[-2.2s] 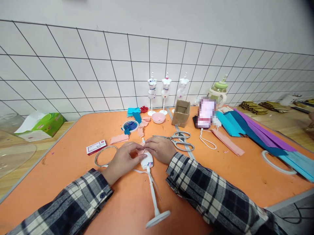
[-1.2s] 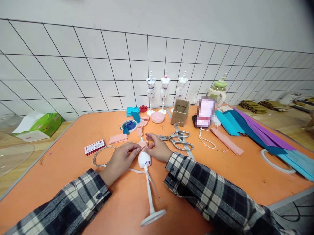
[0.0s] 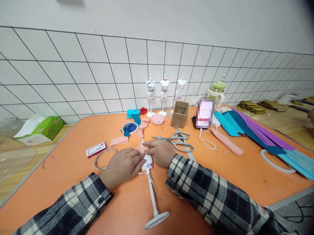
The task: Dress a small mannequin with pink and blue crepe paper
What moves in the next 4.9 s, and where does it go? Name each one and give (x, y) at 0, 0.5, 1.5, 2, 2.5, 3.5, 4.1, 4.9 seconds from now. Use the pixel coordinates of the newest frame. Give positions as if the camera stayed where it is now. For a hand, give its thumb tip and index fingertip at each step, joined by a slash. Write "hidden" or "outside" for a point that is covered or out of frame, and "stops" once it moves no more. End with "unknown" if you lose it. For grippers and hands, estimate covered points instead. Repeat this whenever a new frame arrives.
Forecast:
small white mannequin with pink paper bodice: (148, 165) (148, 165) (146, 164) (145, 141) (141, 146) (139, 149) (138, 145) (130, 145)
left hand: (144, 161)/(141, 161) (144, 161)/(143, 160) (129, 144)/(129, 137) (109, 132)/(131, 123) (141, 141)/(142, 131) (134, 140)/(130, 127) (139, 143)/(132, 127) (118, 130)/(135, 124)
right hand: (149, 152)/(144, 155) (152, 150)/(144, 150) (140, 166)/(154, 166) (142, 148)/(144, 145) (137, 156)/(140, 150) (138, 159)/(135, 164) (138, 159)/(135, 163) (135, 164)/(137, 171)

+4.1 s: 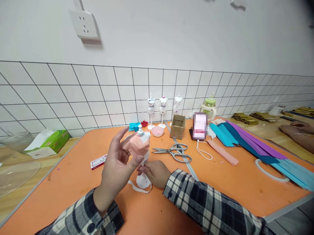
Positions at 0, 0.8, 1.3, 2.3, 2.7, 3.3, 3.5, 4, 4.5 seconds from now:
small white mannequin with pink paper bodice: (142, 154) (136, 153) (137, 156) (138, 155) (145, 145) (140, 142) (145, 136) (148, 128) (148, 128)
silver scissors: (173, 151) (173, 151) (173, 151) (173, 151) (173, 151) (166, 150) stops
left hand: (143, 151)/(137, 138) (127, 141)/(140, 136) (132, 144)/(140, 141) (131, 150)/(141, 150) (147, 167)/(150, 152) (145, 160)/(147, 160) (147, 155)/(150, 155) (148, 146)/(148, 149) (138, 151)/(138, 150)
right hand: (141, 168)/(138, 172) (138, 173)/(139, 180) (137, 176)/(137, 184) (138, 175)/(137, 179) (144, 167)/(141, 165) (164, 155)/(164, 147) (167, 154)/(167, 150) (169, 152)/(169, 151) (169, 151)/(170, 151)

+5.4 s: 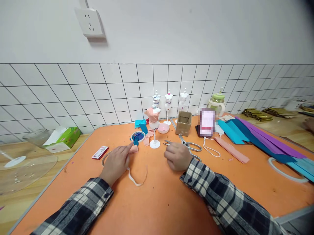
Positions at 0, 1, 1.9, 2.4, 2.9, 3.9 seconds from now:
long pink crepe paper strip: (146, 140) (146, 140) (146, 140) (146, 140) (143, 145) (156, 170)
left hand: (130, 154)/(134, 147) (139, 160)/(140, 153) (140, 159)/(140, 153) (139, 157)/(140, 150) (147, 157)/(148, 151) (147, 165)/(153, 154)
right hand: (166, 156)/(165, 156) (182, 132)/(184, 129) (201, 132)/(222, 126) (206, 129)/(218, 122) (172, 154)/(167, 154) (164, 168)/(166, 172)

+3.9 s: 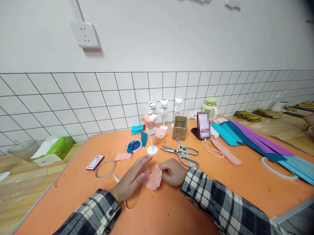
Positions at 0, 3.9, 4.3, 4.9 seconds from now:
long pink crepe paper strip: (154, 178) (156, 167) (153, 167) (153, 163)
left hand: (145, 173)/(151, 161) (143, 167)/(143, 170) (148, 171)/(144, 161) (142, 171)/(145, 166)

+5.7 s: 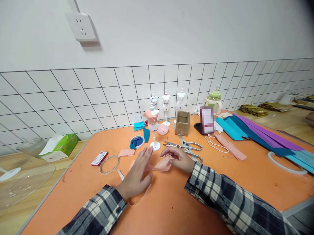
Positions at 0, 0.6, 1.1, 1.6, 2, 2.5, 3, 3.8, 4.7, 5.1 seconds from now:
silver scissors: (184, 148) (184, 148) (184, 148) (175, 156) (172, 165) (171, 165) (170, 165) stops
long pink crepe paper strip: (159, 165) (160, 157) (144, 157) (137, 160) (140, 163) (142, 166) (143, 166) (143, 170) (145, 171) (146, 172)
left hand: (148, 173)/(154, 152) (151, 164)/(146, 169) (141, 156)/(139, 159) (139, 155)/(139, 147) (142, 159)/(143, 146) (146, 163)/(146, 149) (145, 161)/(146, 149) (148, 161)/(145, 146) (149, 166)/(147, 147) (149, 166)/(149, 151)
right hand: (170, 162)/(163, 156) (180, 145)/(177, 136) (186, 154)/(182, 145) (181, 163)/(175, 162) (170, 174)/(173, 173) (169, 172)/(170, 173) (167, 174)/(170, 173) (166, 176)/(168, 171) (168, 170)/(169, 173) (166, 170)/(168, 173)

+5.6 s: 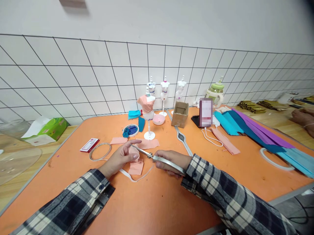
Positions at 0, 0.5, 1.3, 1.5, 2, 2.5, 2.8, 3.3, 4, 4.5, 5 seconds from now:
silver scissors: (158, 159) (157, 159) (154, 160) (154, 162) (167, 153) (162, 155) (160, 157) (162, 159) (162, 159) (159, 159) (175, 146)
long pink crepe paper strip: (136, 164) (137, 167) (137, 168) (137, 168) (117, 146) (119, 141) (101, 142) stops
left hand: (139, 155)/(140, 142) (140, 158)/(141, 146) (143, 160)/(142, 152) (143, 160)/(142, 152) (105, 132)/(97, 127) (120, 138)/(117, 132) (125, 144)/(127, 140) (127, 143)/(129, 142) (129, 144)/(132, 137) (141, 157)/(146, 148) (136, 150)/(139, 151)
right hand: (154, 164)/(157, 164) (155, 163)/(157, 166) (154, 169)/(155, 165) (157, 173)/(155, 167) (176, 158)/(166, 150) (169, 160)/(161, 148) (167, 164)/(158, 150) (198, 126)/(219, 118) (200, 124)/(223, 117) (163, 177)/(156, 155) (181, 157)/(179, 147)

